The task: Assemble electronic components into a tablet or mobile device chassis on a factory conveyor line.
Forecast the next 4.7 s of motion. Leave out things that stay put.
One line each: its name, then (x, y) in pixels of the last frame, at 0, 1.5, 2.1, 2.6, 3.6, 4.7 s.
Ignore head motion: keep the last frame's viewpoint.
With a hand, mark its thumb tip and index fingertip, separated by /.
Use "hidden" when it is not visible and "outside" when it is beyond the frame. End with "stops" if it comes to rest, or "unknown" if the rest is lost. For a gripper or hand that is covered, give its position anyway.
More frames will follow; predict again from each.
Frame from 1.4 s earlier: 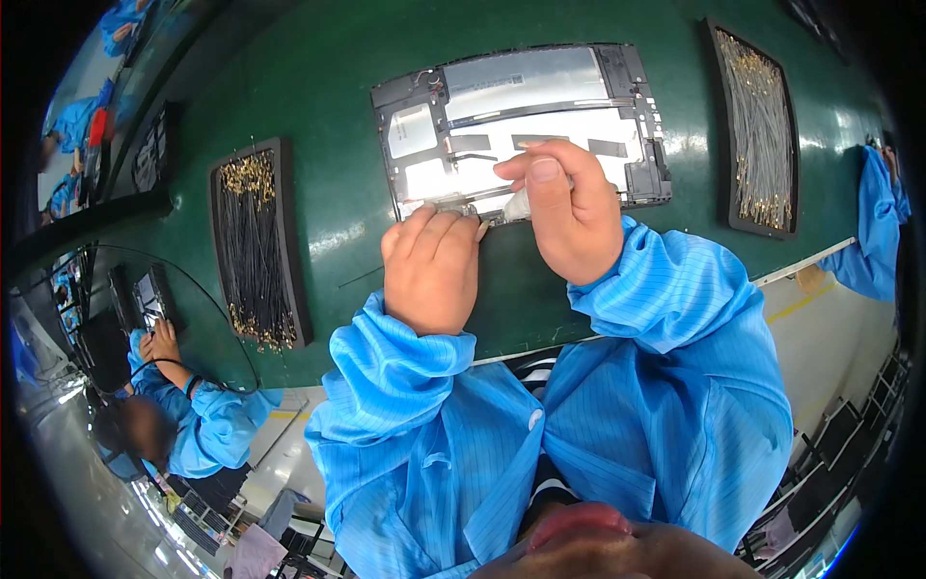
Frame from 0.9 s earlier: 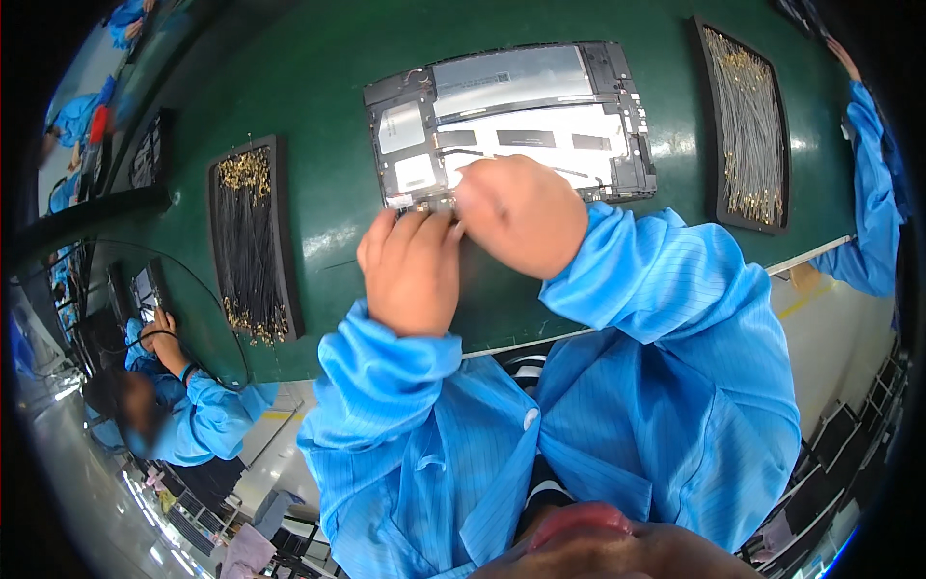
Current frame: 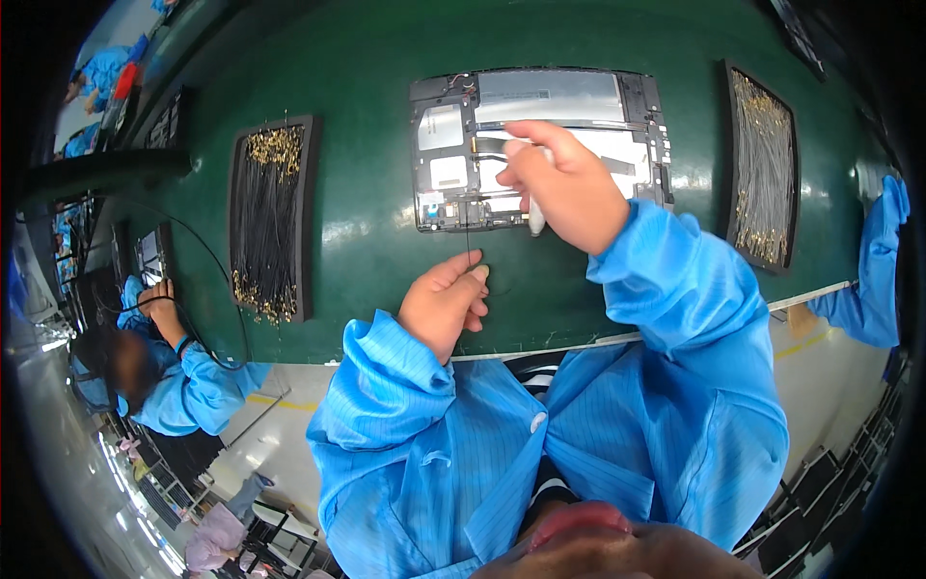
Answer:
white pressing tool: (535, 211) hidden hidden hidden (646, 208) (670, 232)
thin gray cable: hidden (759, 236) (797, 232) (498, 248) (469, 164) hidden
left hand: (483, 272)/(480, 258) (458, 232)/(465, 241) (504, 278)/(496, 250) (559, 302)/(570, 277) (572, 223)/(580, 206) (439, 113)/(421, 89)
right hand: (515, 151)/(507, 134) (765, 244)/(763, 245) (794, 253)/(789, 256) (593, 300)/(580, 307) (676, 199)/(666, 169) (701, 188)/(680, 174)

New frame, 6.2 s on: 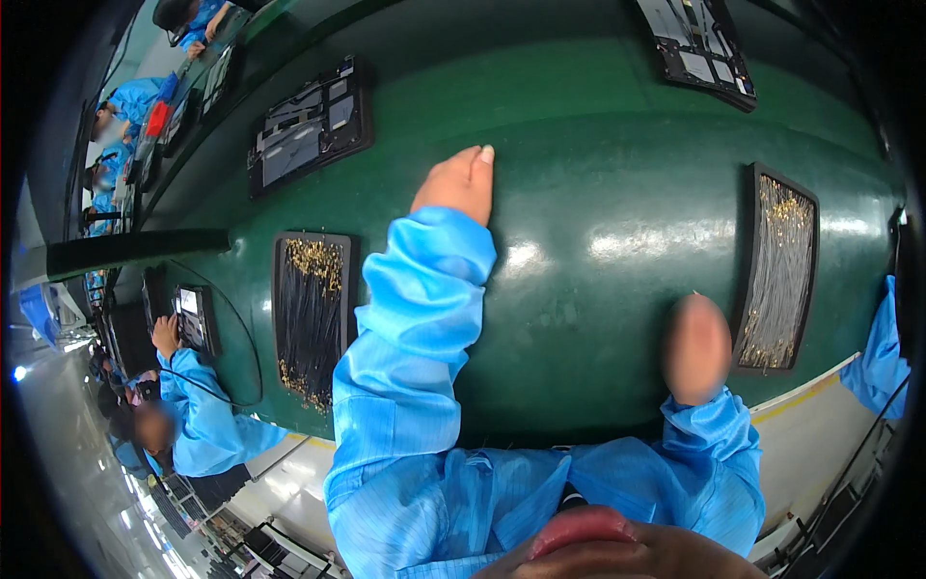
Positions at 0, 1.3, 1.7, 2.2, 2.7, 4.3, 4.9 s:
open tablet chassis: (697, 43) (583, 151) (549, 335) (575, 269) stops
white pressing tool: hidden (553, 329) (576, 385) (594, 434) (585, 416) (587, 359) hidden
left hand: (490, 155)/(479, 154) (468, 218)/(506, 211) (443, 295)/(458, 279) (367, 255)/(353, 245) (335, 300)/(330, 295) (513, 350)/(520, 339) (514, 358)/(523, 343)
right hand: (686, 305)/(685, 293) (551, 234)/(524, 257) (522, 456)/(520, 434) (526, 419)/(523, 404) (521, 390)/(513, 383) (585, 311)/(569, 299) (544, 356)/(546, 340)

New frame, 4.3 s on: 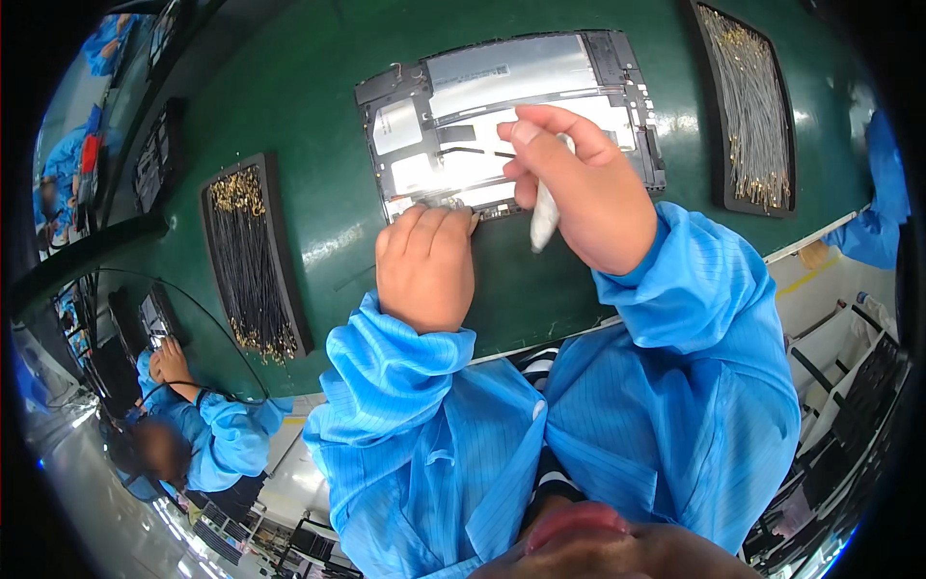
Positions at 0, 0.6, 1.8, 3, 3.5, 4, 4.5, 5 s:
white pressing tool: (547, 207) hidden (503, 167) hidden hidden hidden (643, 318) (648, 301)
thin black cable: (362, 276) (367, 280) (455, 263) (507, 70) stops
thin gray cable: hidden hidden hidden (754, 164) (769, 167) (632, 340) (475, 232) (489, 208)
left hand: (460, 230)/(463, 212) (464, 240)/(468, 218) (475, 282)/(481, 276) (425, 227)/(447, 238) (435, 235)/(451, 239) (553, 328)/(573, 317) (554, 261)/(574, 248) (552, 229)/(567, 214)
right hand: (522, 140)/(505, 145) (485, 205)/(485, 191) (511, 98)/(492, 88) (770, 216)/(770, 209) (781, 220)/(775, 216) (704, 334)/(687, 313) (611, 240)/(591, 266) (608, 214)/(585, 233)

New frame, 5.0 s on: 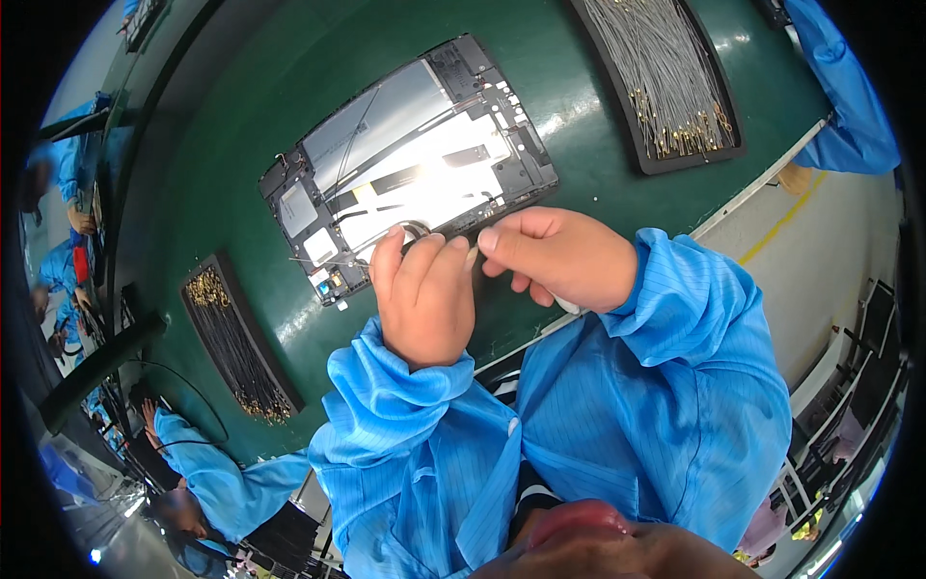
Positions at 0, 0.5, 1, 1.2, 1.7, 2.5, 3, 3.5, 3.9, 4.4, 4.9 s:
open tablet chassis: (408, 166) (408, 166) (408, 166) (408, 166) (408, 166) (413, 184) (185, 175) (174, 194) (174, 194) (174, 194) (155, 223)
white pressing tool: (567, 304) (547, 224) (502, 195) (495, 200) (426, 211) (567, 206) (534, 197) (540, 197) (547, 182) (552, 184) (570, 191)
thin gray cable: (379, 261) (364, 260) (362, 251) (362, 251) hidden hidden hidden hidden hidden hidden hidden
left hand: (453, 258)/(454, 242) (456, 238)/(454, 221) (453, 233)/(453, 218) (454, 234)/(454, 219) (453, 248)/(455, 224) (289, 207)/(311, 198) (202, 207)/(227, 193) (320, 135)/(307, 129) (410, 397)/(379, 346) (275, 427)/(232, 411) (162, 257)/(178, 253)
right hand: (490, 231)/(487, 252) (506, 172)/(495, 168) (520, 152)/(506, 126) (514, 160)/(502, 139) (430, 235)/(437, 212) (573, 147)/(564, 140) (541, 146)/(535, 129) (534, 136)/(533, 122) (530, 123)/(528, 113) (541, 121)/(537, 109) (571, 136)/(569, 118)

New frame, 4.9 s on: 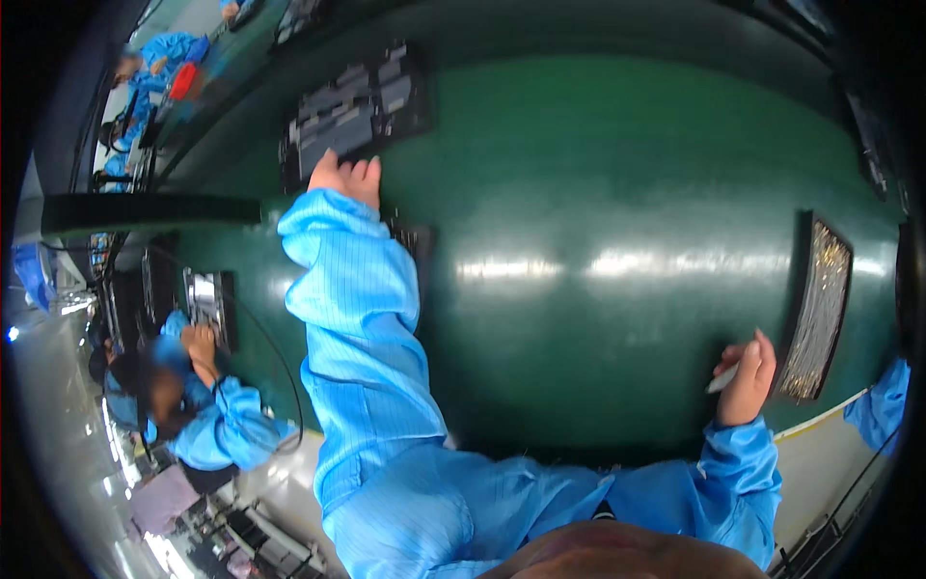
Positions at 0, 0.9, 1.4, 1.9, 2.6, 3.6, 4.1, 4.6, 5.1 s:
open tablet chassis: (352, 116) (535, 176) stops
white pressing tool: (723, 378) (725, 338) (721, 338) (721, 337) hidden (649, 326) (649, 330) (678, 331) (661, 313)
left hand: (323, 153)/(332, 160) (628, 312)/(617, 283) (619, 319)/(615, 294) unknown
right hand: (751, 348)/(750, 329) (724, 324)/(720, 305) (723, 331)/(719, 308) (719, 328)/(721, 306) (681, 328)/(684, 286) (680, 294)/(661, 272) (679, 298)/(661, 276) (682, 316)/(667, 286) (689, 297)/(667, 275)

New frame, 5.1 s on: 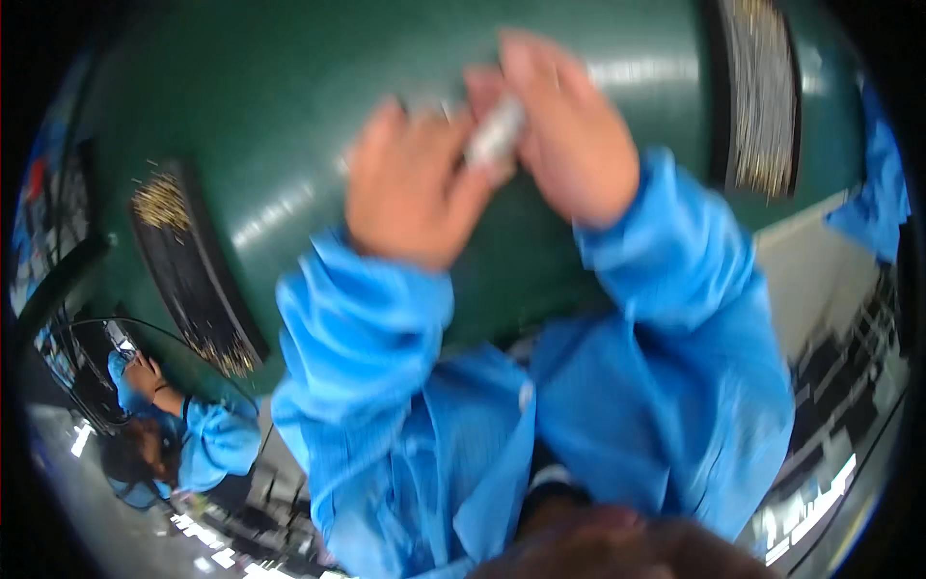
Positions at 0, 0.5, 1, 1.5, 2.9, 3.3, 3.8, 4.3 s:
open tablet chassis: hidden hidden hidden hidden outside hidden (357, 31) (482, 155)
white pressing tool: (496, 133) (482, 162) (479, 178) (481, 172) outside outside (516, 309) hidden
left hand: (489, 197)/(473, 153) (474, 196)/(455, 154) (123, 393)/(74, 316) unknown
right hand: (517, 95)/(493, 86) (501, 97)/(484, 86) (489, 109)/(479, 93) (488, 109)/(467, 102) outside outside (433, 254)/(434, 282) (484, 322)/(488, 315)

